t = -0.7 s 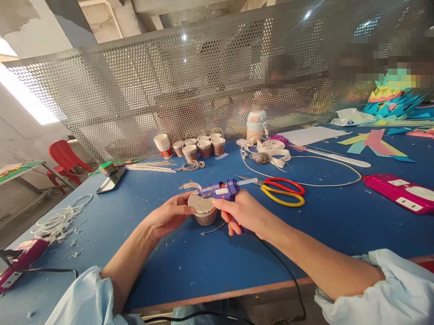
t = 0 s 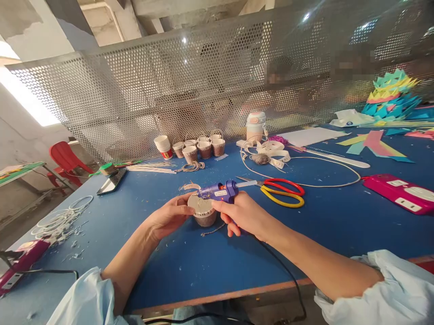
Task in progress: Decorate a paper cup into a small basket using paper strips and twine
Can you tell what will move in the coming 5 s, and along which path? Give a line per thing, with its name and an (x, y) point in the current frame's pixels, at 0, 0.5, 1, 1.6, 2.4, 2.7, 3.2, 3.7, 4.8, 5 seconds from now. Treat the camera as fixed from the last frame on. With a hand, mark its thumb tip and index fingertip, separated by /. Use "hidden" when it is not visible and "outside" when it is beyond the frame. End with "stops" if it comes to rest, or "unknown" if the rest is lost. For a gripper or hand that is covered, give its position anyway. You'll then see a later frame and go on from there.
purple hot glue gun: (224, 193) (226, 192) (238, 174) (234, 178) stops
left hand: (198, 211)/(209, 197) (197, 211)/(208, 196) (201, 216)/(208, 196) (194, 222)/(199, 202) (195, 189)/(197, 189) (197, 189)/(200, 189) (190, 196)/(199, 198) (190, 201)/(200, 200) stops
right hand: (211, 204)/(223, 220) (212, 203)/(226, 218) (229, 175)/(232, 183) (246, 192)/(252, 192) (210, 193)/(206, 196) (210, 194)/(206, 198) (211, 193)/(208, 198) (208, 193)/(205, 199) (202, 195)/(202, 201) (203, 194)/(204, 201)

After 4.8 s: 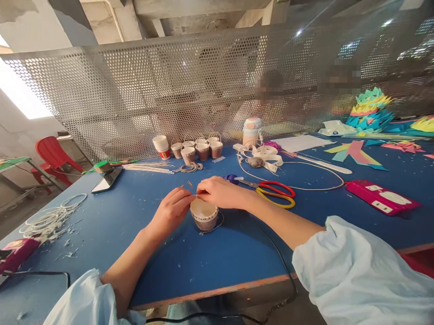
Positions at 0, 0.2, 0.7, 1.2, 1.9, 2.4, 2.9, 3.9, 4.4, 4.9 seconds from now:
twine-wrapped paper cup with lace trim: (204, 213) (205, 212) (205, 216) (205, 218) (207, 220) (197, 208) (194, 218) (192, 220) stops
left hand: (190, 200)/(201, 199) (191, 200)/(199, 198) (191, 199)/(194, 200) (191, 202)/(199, 202) (193, 203)/(198, 206) (191, 189)/(198, 194) (197, 200)/(193, 202) (192, 202)/(193, 207) stops

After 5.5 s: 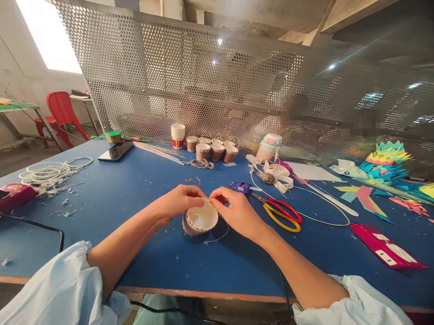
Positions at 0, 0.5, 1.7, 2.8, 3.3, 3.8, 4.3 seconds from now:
twine-wrapped paper cup with lace trim: (201, 218) (200, 219) (205, 219) (204, 217) (208, 198) (209, 202) (206, 202)
left hand: (206, 204)/(207, 204) (210, 202)/(206, 205) (207, 203)/(210, 207) (209, 200)/(212, 203) (215, 196)/(211, 185) (209, 195)/(210, 189) (211, 191)/(212, 191)
right hand: (211, 199)/(210, 203) (210, 199)/(210, 203) (214, 205)/(210, 196) (211, 201)/(213, 207) (216, 188)/(218, 192) (224, 192)/(217, 196) (220, 198)/(209, 193)

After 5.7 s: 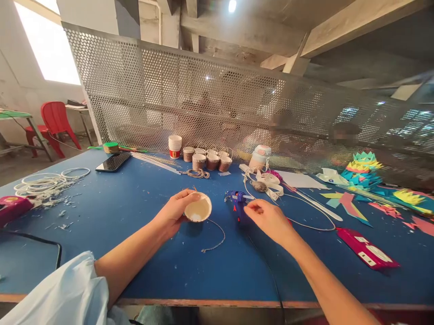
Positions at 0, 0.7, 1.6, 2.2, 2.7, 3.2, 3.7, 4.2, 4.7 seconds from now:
purple hot glue gun: (237, 202) (228, 211) (214, 219) (215, 218) (215, 220) (221, 223) (233, 200) stops
left hand: (203, 195)/(201, 197) (200, 192)/(197, 194) (202, 196)/(202, 196) (203, 202)/(205, 196) (205, 208)/(209, 200) (202, 202)/(204, 197) (198, 193)/(202, 192) (196, 188)/(198, 191) (196, 188)/(200, 195)
right hand: (244, 207)/(247, 212) (221, 213)/(223, 217) (219, 223)/(218, 226) (220, 221)/(220, 227) (220, 222)/(220, 227) (219, 224)/(221, 227) (223, 200)/(224, 205) (246, 209)/(251, 219) (202, 196)/(202, 198)

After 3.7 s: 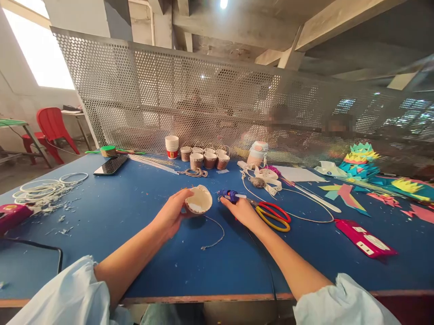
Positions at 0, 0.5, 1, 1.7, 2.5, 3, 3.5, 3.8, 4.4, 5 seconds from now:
twine-wrapped paper cup with lace trim: (199, 200) (196, 199) (197, 208) (196, 214) (196, 217) (196, 218) (197, 220) (199, 220) (192, 215) (190, 216)
left hand: (196, 192)/(200, 191) (193, 187)/(196, 190) (193, 187)/(197, 194) (190, 195)/(190, 196) (194, 201)/(196, 198) (198, 204)/(198, 203) (197, 204)/(199, 205) (198, 209)/(201, 206) (192, 196)/(191, 202) (188, 197)/(184, 203)
right hand: (222, 197)/(223, 203) (242, 205)/(248, 214) (200, 194)/(200, 196) (198, 197)/(200, 198) (200, 201)/(200, 202) (200, 202)/(200, 202) (200, 197)/(200, 198) (199, 196)/(200, 195) (203, 207)/(203, 205) (199, 207)/(198, 205)

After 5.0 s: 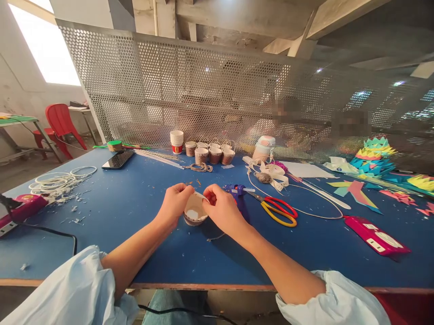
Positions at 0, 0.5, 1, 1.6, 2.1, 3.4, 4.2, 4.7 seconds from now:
twine-wrapped paper cup with lace trim: (196, 209) (193, 209) (196, 212) (201, 214) (201, 212) (203, 220) (201, 219) (198, 211)
left hand: (194, 190)/(191, 196) (191, 192)/(190, 194) (191, 185)/(189, 188) (200, 193)/(199, 192) (200, 190)/(198, 194) (201, 206)/(207, 206) (201, 204)/(204, 205) (196, 196)/(199, 197)
right hand: (205, 201)/(204, 199) (200, 195)/(197, 196) (203, 192)/(200, 199) (202, 196)/(202, 201) (208, 196)/(211, 202) (208, 191)/(211, 202) stops

